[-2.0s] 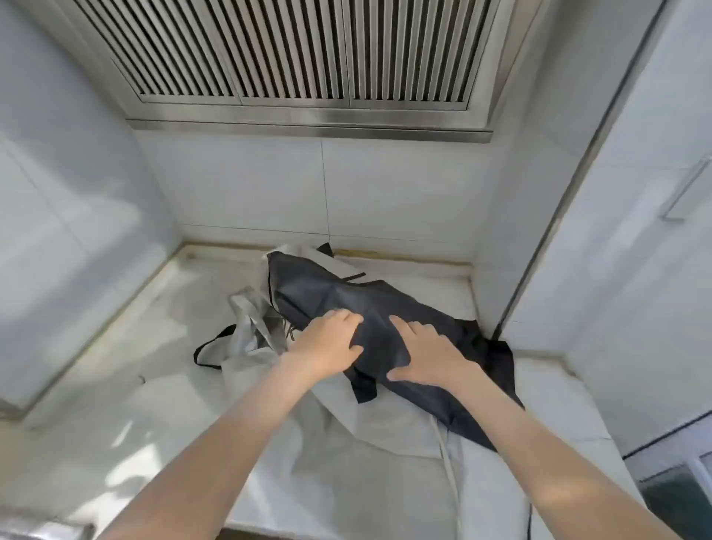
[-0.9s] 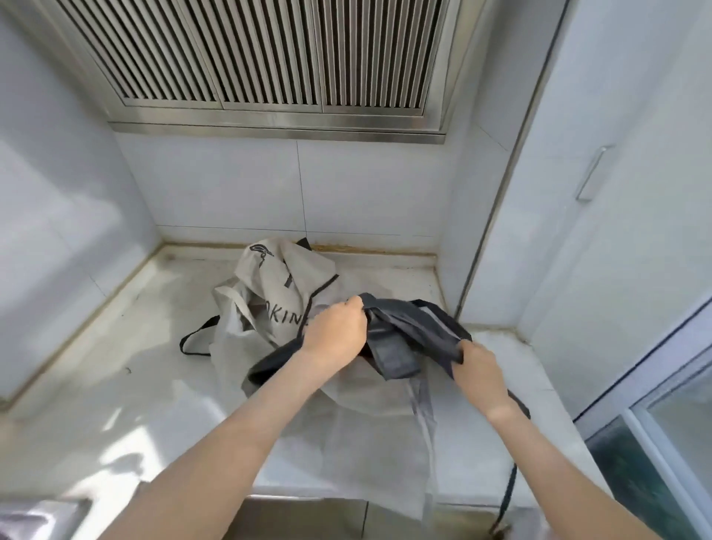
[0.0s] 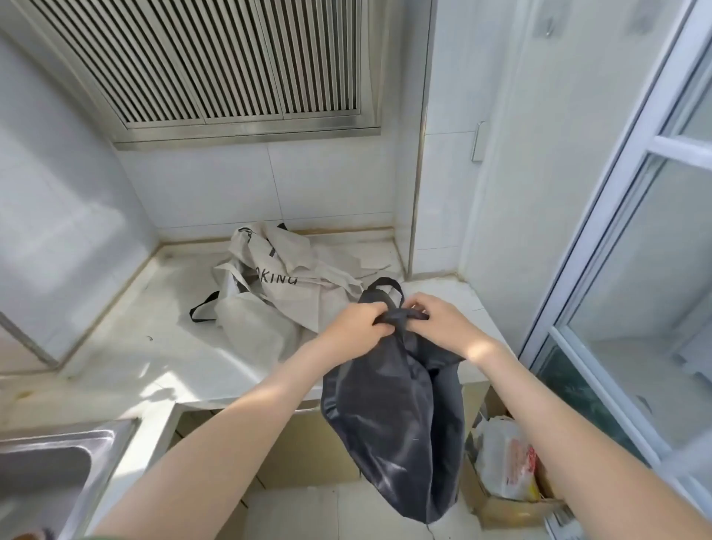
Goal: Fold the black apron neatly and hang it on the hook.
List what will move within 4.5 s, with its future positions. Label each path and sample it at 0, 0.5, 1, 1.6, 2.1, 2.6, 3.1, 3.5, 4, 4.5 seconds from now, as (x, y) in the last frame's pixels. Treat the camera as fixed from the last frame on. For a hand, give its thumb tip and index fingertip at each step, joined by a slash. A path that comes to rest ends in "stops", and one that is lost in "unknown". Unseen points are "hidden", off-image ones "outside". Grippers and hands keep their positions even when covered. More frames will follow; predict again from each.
black apron with gold cooking print: (395, 412) (404, 417) (389, 417) (252, 387) (235, 349) (283, 358) (320, 395) (320, 409) (288, 375) (280, 356)
left hand: (391, 323)/(380, 328) (341, 298)/(333, 301) (367, 293)/(371, 291) (233, 279)/(238, 282) (190, 265)/(205, 264) (257, 274)/(250, 289) (333, 303)/(328, 316) (340, 312)/(344, 318) (274, 311)/(267, 319) (276, 313)/(283, 313)
right hand: (401, 322)/(403, 317) (420, 302)/(415, 299) (383, 296)/(376, 307) (246, 320)/(246, 327) (229, 285)/(242, 268) (301, 297)/(311, 293) (323, 346)/(324, 349) (321, 329)/(344, 319) (334, 310)/(339, 291) (313, 271)/(305, 271)

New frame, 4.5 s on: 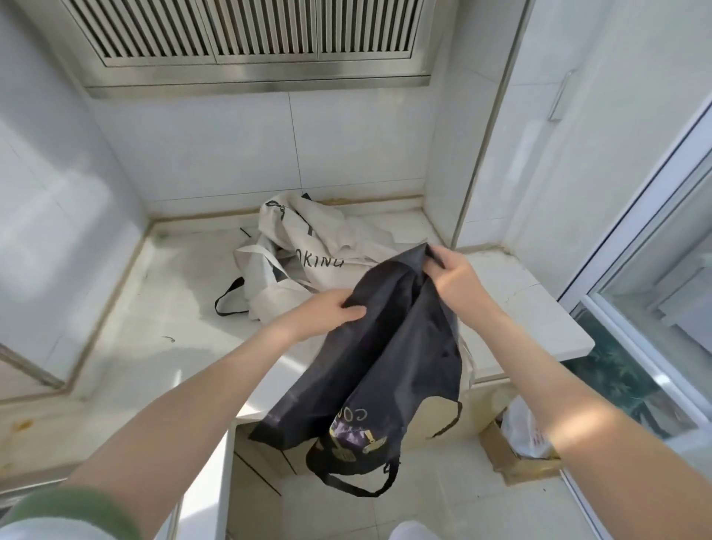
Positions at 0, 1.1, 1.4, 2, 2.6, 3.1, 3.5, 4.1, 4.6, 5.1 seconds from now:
black apron with gold cooking print: (378, 362) (384, 356) (377, 352) (359, 369) (370, 366) (378, 339) (376, 346) (382, 301) (422, 298) (407, 328)
left hand: (365, 309)/(372, 309) (351, 306)/(330, 311) (325, 267)/(327, 281) (318, 284)/(297, 294) (276, 304)/(264, 293) (291, 257)/(290, 276) (293, 260)/(290, 266) (295, 217)/(297, 211) (357, 186)/(360, 179) (375, 218)/(386, 211)
right hand: (417, 258)/(407, 259) (448, 258)/(463, 262) (426, 296)/(432, 264) (466, 305)/(460, 303) (467, 291)/(468, 294) (458, 251)/(453, 254) (436, 281)/(437, 280) (462, 193)/(457, 198) (474, 205)/(466, 203) (413, 203)/(394, 231)

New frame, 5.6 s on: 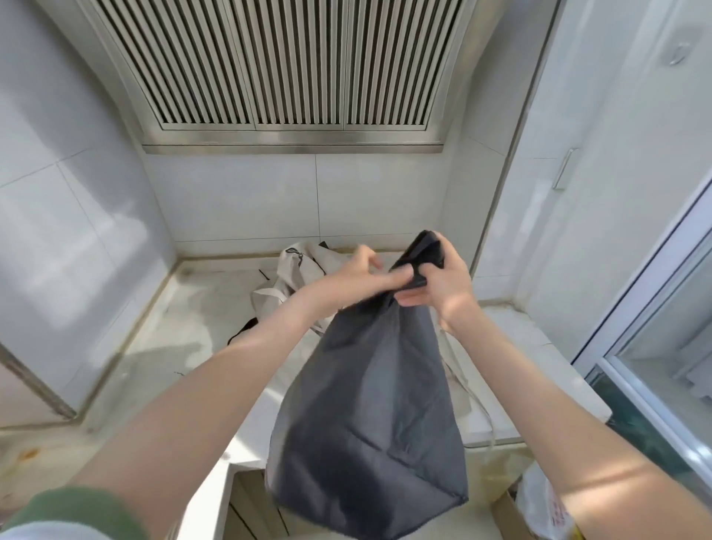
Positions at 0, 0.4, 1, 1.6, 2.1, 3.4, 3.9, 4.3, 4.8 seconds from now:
black apron with gold cooking print: (373, 406) (375, 403) (357, 422) (356, 411) (431, 425) (378, 403) (372, 363) (356, 343) (349, 309)
left hand: (415, 272)/(383, 270) (388, 336)/(381, 336) (381, 349)/(347, 334) (363, 339)/(361, 344) (453, 354)/(446, 363) (288, 317)/(277, 309) (247, 263)/(250, 258) (257, 264)/(244, 266) (288, 243)/(262, 214)
right hand: (426, 273)/(418, 236) (405, 307)/(404, 259) (411, 359)/(410, 326) (432, 341)/(426, 325) (537, 378)/(528, 343) (505, 314)/(497, 299) (487, 267)/(487, 275) (454, 264)/(447, 263) (405, 248)/(437, 246)

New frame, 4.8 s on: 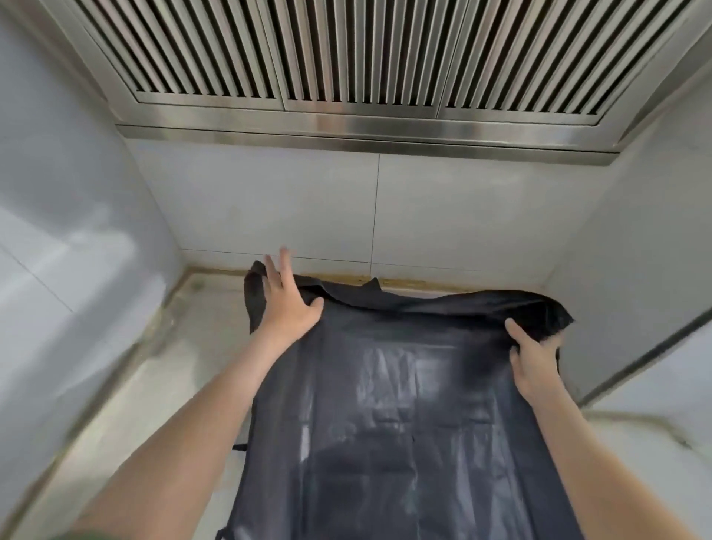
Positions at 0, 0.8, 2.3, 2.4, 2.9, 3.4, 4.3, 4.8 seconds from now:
black apron with gold cooking print: (400, 423) (390, 431) (345, 458) (341, 459) (336, 462) (360, 435) (341, 424) (337, 421)
left hand: (318, 296)/(283, 247) (355, 360)/(343, 323) (334, 421)/(321, 370) (328, 417)/(310, 370) (307, 391)/(300, 368) (309, 379)/(306, 353) (206, 366)/(225, 393) (195, 371)/(184, 352)
right hand: (503, 322)/(555, 321) (409, 363)/(411, 344) (375, 426)/(399, 393) (376, 413)/(390, 376) (354, 393)/(374, 367) (364, 373)/(365, 335) (288, 408)/(294, 366) (303, 391)/(313, 355)

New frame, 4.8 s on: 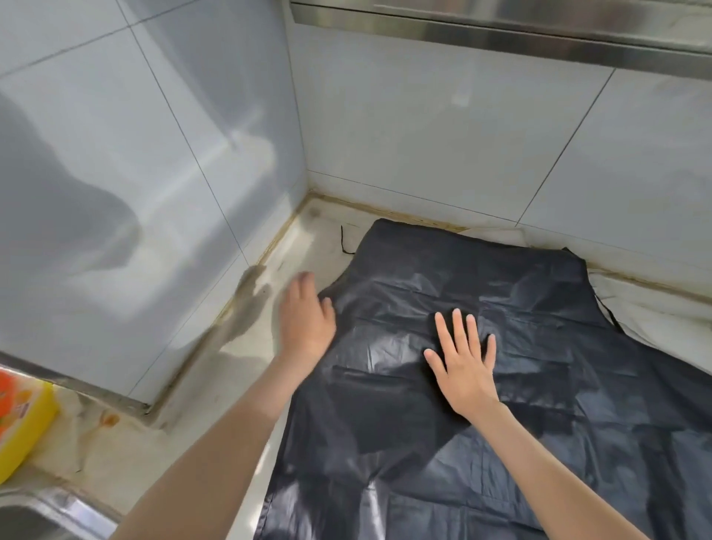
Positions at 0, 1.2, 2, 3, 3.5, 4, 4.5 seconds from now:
black apron with gold cooking print: (467, 390) (484, 440) (502, 430) (498, 382) (489, 378) (493, 375) (492, 391)
left hand: (323, 299)/(313, 277) outside outside (395, 406)/(387, 367) (317, 392)/(304, 419) (317, 407)/(313, 421) (357, 405)/(346, 368)
right hand: (430, 347)/(443, 312) outside outside (493, 442)/(489, 404) (426, 443)/(416, 408) (423, 438)/(418, 411) (440, 463)/(427, 424)

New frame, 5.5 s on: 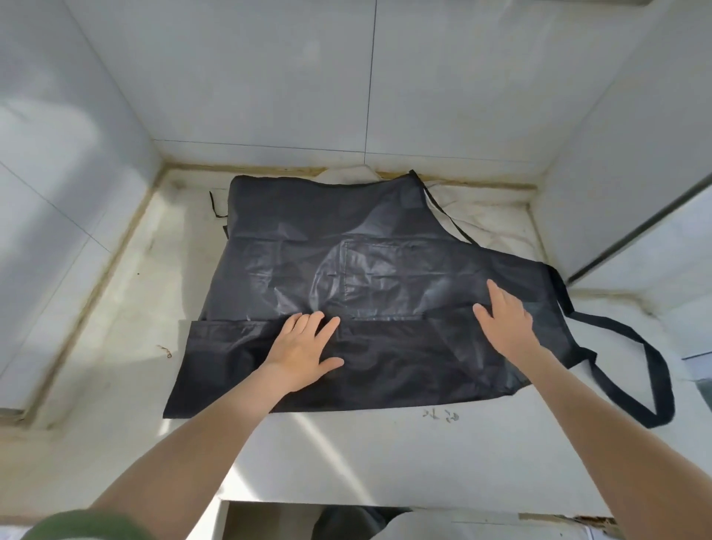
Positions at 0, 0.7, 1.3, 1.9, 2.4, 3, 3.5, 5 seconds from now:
black apron with gold cooking print: (367, 301) (367, 301) (361, 288) (365, 315) (382, 336) (381, 336) (388, 335) (344, 338)
left hand: (343, 353)/(337, 308) (296, 215)/(314, 192) (308, 208)/(297, 178) (239, 224)/(241, 221) (237, 285)/(218, 299) (204, 244)/(210, 260) (311, 262)/(309, 231) (395, 369)/(403, 305)
right hand: (478, 305)/(491, 281) (382, 209)/(375, 188) (376, 196)/(378, 175) (424, 253)/(390, 216) (389, 302)/(395, 295) (354, 255)/(356, 246) (392, 279)/(401, 254) (560, 370)/(565, 380)

